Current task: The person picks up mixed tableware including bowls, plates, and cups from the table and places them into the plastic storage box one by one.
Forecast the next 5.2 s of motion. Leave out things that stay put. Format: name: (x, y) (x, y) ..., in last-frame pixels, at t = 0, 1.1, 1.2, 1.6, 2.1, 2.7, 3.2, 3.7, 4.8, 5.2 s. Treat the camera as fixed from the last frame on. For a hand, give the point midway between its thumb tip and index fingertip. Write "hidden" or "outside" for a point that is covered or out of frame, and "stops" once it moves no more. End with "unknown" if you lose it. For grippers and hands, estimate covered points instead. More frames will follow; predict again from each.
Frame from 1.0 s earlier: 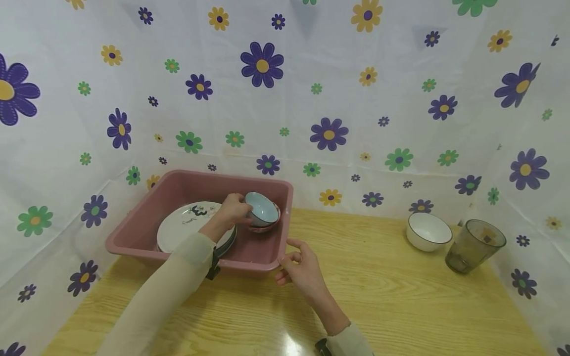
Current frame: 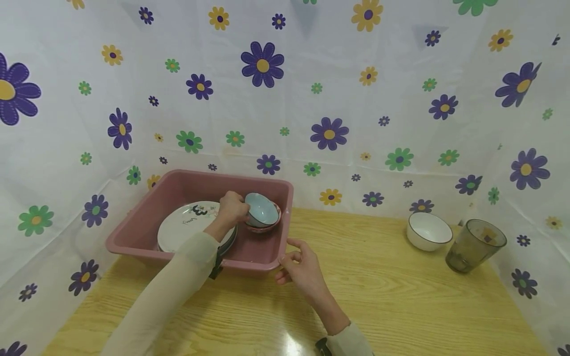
left hand: (240, 208) (232, 211) (232, 211) (235, 212) (234, 212) (233, 210) (244, 205) (255, 206) (284, 234) (297, 248)

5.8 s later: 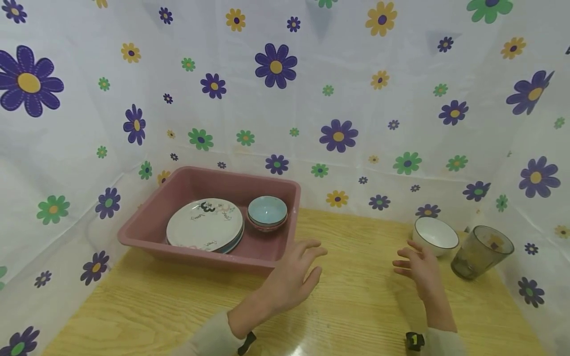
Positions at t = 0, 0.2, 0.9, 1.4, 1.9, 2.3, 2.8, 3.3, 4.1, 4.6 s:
white bowl with dark rim: (436, 235) (436, 235) (436, 235) (436, 235) (435, 234) (434, 234) (428, 234) (421, 233) (405, 229) (396, 231)
right hand: (391, 240) (399, 240) (412, 239) (420, 239) (425, 243) (416, 237) (416, 241) (412, 243) (400, 237) (392, 236)

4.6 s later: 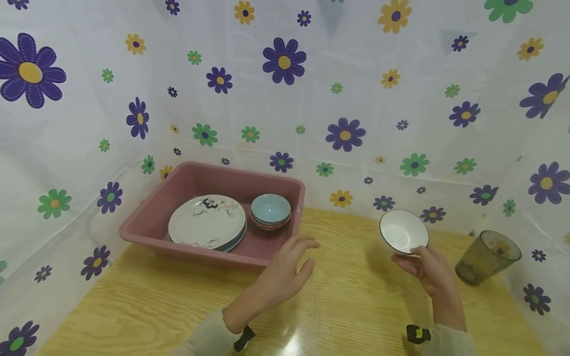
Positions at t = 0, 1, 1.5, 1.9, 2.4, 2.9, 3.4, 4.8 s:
white bowl with dark rim: (403, 233) (396, 234) (389, 238) (384, 243) (376, 251) (371, 260) (369, 263) (345, 250)
left hand: (306, 248) (317, 228) (326, 228) (330, 231) (333, 234) (334, 236) (337, 244) (313, 229)
right hand: (397, 238) (391, 239) (386, 242) (382, 245) (377, 250) (372, 253) (371, 254) (353, 242)

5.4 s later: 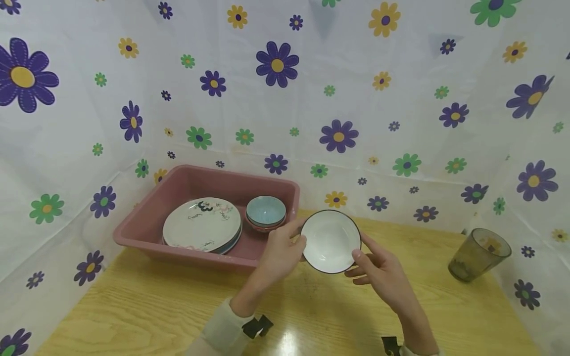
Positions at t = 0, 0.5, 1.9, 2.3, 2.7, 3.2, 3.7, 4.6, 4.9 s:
white bowl with dark rim: (330, 241) (325, 237) (293, 206) (284, 201) (282, 198) (278, 196) (275, 195) (267, 202) (268, 203)
left hand: (299, 223) (293, 219) (264, 199) (255, 196) (253, 195) (250, 193) (247, 191) (241, 198) (242, 198)
right hand: (341, 237) (338, 236) (298, 260) (287, 255) (287, 243) (281, 242) (274, 242) stops

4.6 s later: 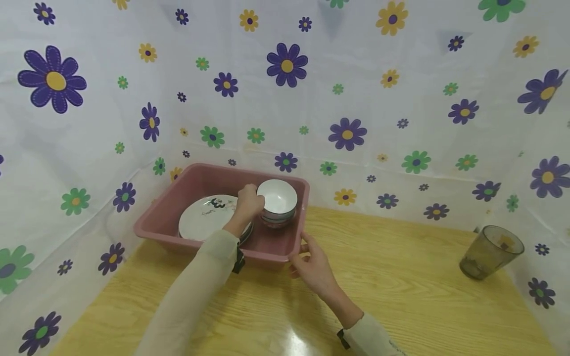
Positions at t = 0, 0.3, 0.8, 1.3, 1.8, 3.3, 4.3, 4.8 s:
left hand: (252, 195) (253, 195) (254, 197) (254, 199) (253, 199) (252, 204) (249, 190) (264, 194)
right hand: (284, 236) (283, 236) (284, 236) (284, 235) (283, 235) (283, 235) (300, 237) (318, 236)

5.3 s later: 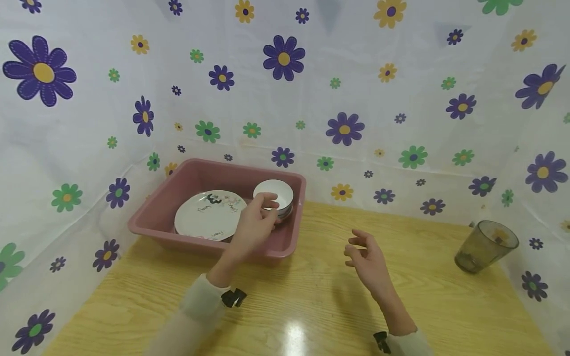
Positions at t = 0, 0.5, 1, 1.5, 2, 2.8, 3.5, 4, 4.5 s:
left hand: (268, 201) (269, 207) (272, 210) (273, 213) (283, 219) (291, 224) stops
right hand: (337, 234) (366, 228) (386, 227) (424, 226) (468, 236) (487, 242) (481, 245) (473, 240) (470, 239)

